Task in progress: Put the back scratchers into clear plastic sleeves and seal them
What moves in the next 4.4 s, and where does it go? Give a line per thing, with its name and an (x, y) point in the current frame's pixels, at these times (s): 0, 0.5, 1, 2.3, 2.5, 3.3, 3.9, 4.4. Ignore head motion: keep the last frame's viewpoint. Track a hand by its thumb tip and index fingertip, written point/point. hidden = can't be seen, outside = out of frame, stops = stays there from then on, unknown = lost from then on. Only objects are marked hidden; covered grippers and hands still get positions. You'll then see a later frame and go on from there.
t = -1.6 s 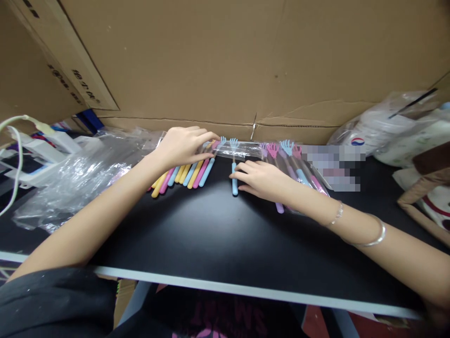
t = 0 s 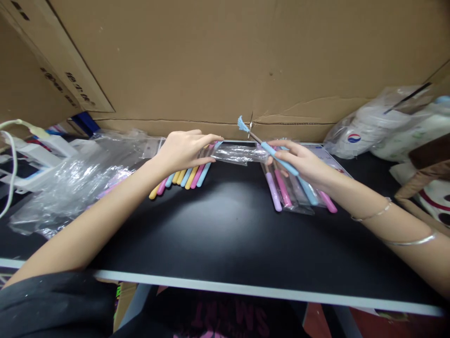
light blue back scratcher: (266, 146) (296, 150) (309, 166) (282, 180) (280, 181) (275, 179) (272, 181) (271, 182)
clear plastic sleeve: (224, 153) (227, 160) (226, 161) (243, 177) (243, 179) (243, 179) (244, 187) (244, 189)
left hand: (214, 158)/(218, 139) (219, 166)/(222, 151) (219, 167)/(222, 151) (231, 181)/(237, 167) (233, 183)/(239, 169) (234, 191)/(244, 169) (230, 186)/(245, 172) (230, 199)/(248, 171)
right hand: (271, 153)/(265, 146) (287, 153)/(284, 153) (300, 161)/(302, 171) (280, 182)/(280, 188) (277, 184)/(279, 189) (273, 182)/(271, 180) (271, 185)/(276, 179) (270, 185)/(269, 181)

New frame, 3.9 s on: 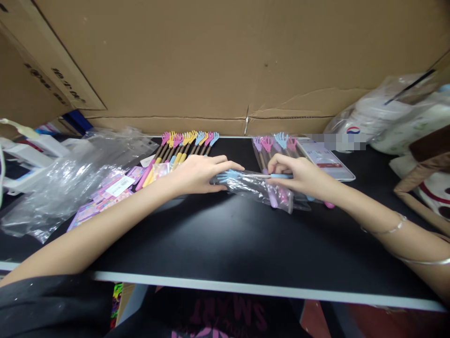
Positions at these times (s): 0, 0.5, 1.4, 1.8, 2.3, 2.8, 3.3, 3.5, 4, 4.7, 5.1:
light blue back scratcher: (267, 177) (266, 177) (266, 177) (265, 179) (256, 174) (251, 175) (246, 181) (249, 174) (249, 176) (245, 171) (239, 176)
clear plastic sleeve: (239, 183) (238, 186) (230, 183) (233, 185) (229, 181) (234, 178) (243, 181) (241, 174) (244, 182) (241, 177) (244, 181)
left hand: (225, 183)/(240, 168) (224, 196)/(242, 167) (229, 178)/(238, 172) (232, 181)/(238, 176) (227, 175)/(232, 169) (231, 178)/(237, 173) (238, 184)/(242, 174) (229, 170)/(231, 166) (232, 179)/(234, 177) (231, 176)/(231, 176) (233, 180)/(234, 178)
right hand: (267, 181)/(272, 175) (265, 181)/(265, 177) (265, 183)/(268, 178) (264, 185)/(266, 180) (272, 176)/(273, 177) (266, 176)/(269, 177) (261, 184)/(267, 180) (267, 176)/(271, 174) (265, 176)/(271, 174) (273, 171)/(270, 164) (268, 170)/(271, 170)

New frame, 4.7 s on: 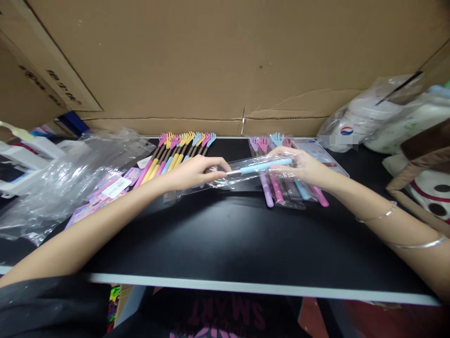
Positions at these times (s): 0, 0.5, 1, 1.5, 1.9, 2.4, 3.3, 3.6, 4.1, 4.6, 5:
light blue back scratcher: (241, 171) (235, 175) (233, 176) (226, 164) (226, 163) (235, 146) (238, 173) stops
clear plastic sleeve: (237, 177) (240, 180) (239, 180) (231, 164) (231, 165) (238, 149) (241, 171) stops
left hand: (227, 176)/(228, 175) (229, 179)/(230, 178) (228, 179)/(229, 178) (226, 166)/(222, 170) (226, 165)/(222, 163) (237, 142)/(234, 140) (233, 193)/(241, 185) (243, 215)/(239, 199) (239, 198)/(236, 198) (239, 197)/(239, 193) (238, 198)/(240, 195)
right hand: (268, 170)/(266, 164) (264, 169)/(266, 169) (262, 170)/(262, 168) (298, 128)/(265, 150) (278, 143)/(268, 145) (290, 158)/(275, 160) (246, 202)/(246, 202) (246, 197)/(246, 200) (244, 192)/(251, 203) (244, 194)/(251, 196) (247, 192)/(245, 196)

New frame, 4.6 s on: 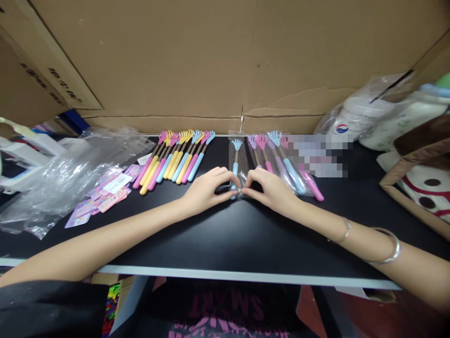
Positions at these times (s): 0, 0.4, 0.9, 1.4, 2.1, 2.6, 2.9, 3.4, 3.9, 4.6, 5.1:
light blue back scratcher: (236, 166) (235, 166) (234, 164) (232, 162) stops
clear plastic sleeve: (238, 165) (237, 164) (236, 161) (235, 160) (234, 158) stops
left hand: (237, 192)/(237, 188) (236, 192)/(238, 190) (235, 195)/(233, 188) (234, 191)/(234, 183) (230, 188)/(232, 186) (230, 189)/(233, 185) (229, 190)/(233, 186) (229, 190)/(233, 186) (228, 186)/(230, 183) stops
right hand: (242, 189)/(249, 191) (245, 187)/(243, 191) (241, 192)/(242, 191) (243, 188)/(240, 187) (244, 191)/(236, 189) (245, 190)/(236, 189) (247, 188)/(238, 189) (246, 190)/(240, 191) (245, 191)/(238, 189) stops

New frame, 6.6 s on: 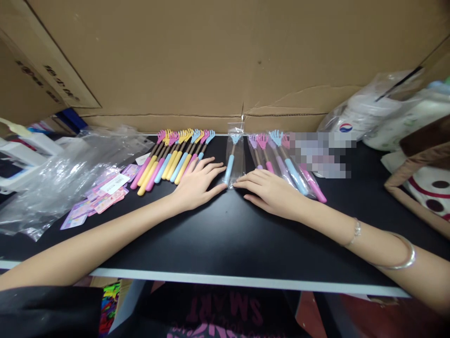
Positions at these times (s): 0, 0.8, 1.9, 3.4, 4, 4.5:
clear plastic sleeve: (235, 157) (238, 157) (233, 165) stops
left hand: (226, 185)/(227, 169) (231, 188)/(230, 175) (232, 191)/(232, 191) (232, 197)/(227, 191) stops

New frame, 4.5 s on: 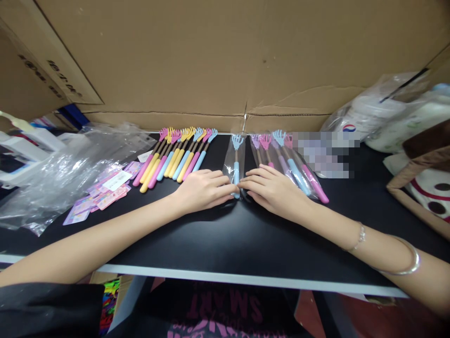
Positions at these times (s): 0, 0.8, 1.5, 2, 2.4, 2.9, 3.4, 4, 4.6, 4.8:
light blue back scratcher: (236, 165) (235, 165) (236, 164) (236, 164) (236, 164) (235, 163) (233, 163) (231, 162) (271, 151) (290, 156)
clear plastic sleeve: (234, 165) (233, 165) (233, 164) (233, 164) (233, 164) (232, 163) (230, 163) (229, 162) (271, 157) (290, 166)
left hand: (235, 194)/(232, 190) (234, 194)/(233, 189) (234, 194)/(236, 189) (231, 187)/(229, 183) (232, 189)/(232, 183) (231, 190)/(237, 181) (231, 190)/(237, 181) (231, 188)/(235, 179) (227, 186)/(232, 187) (227, 187)/(232, 187)
right hand: (248, 189)/(240, 186) (246, 192)/(237, 186) (246, 189)/(239, 183) (247, 190)/(235, 182) (255, 176)/(247, 171) (244, 179)/(238, 170) (235, 163)/(234, 156) (230, 165)/(228, 156) (268, 153)/(266, 142) (285, 158)/(284, 148)

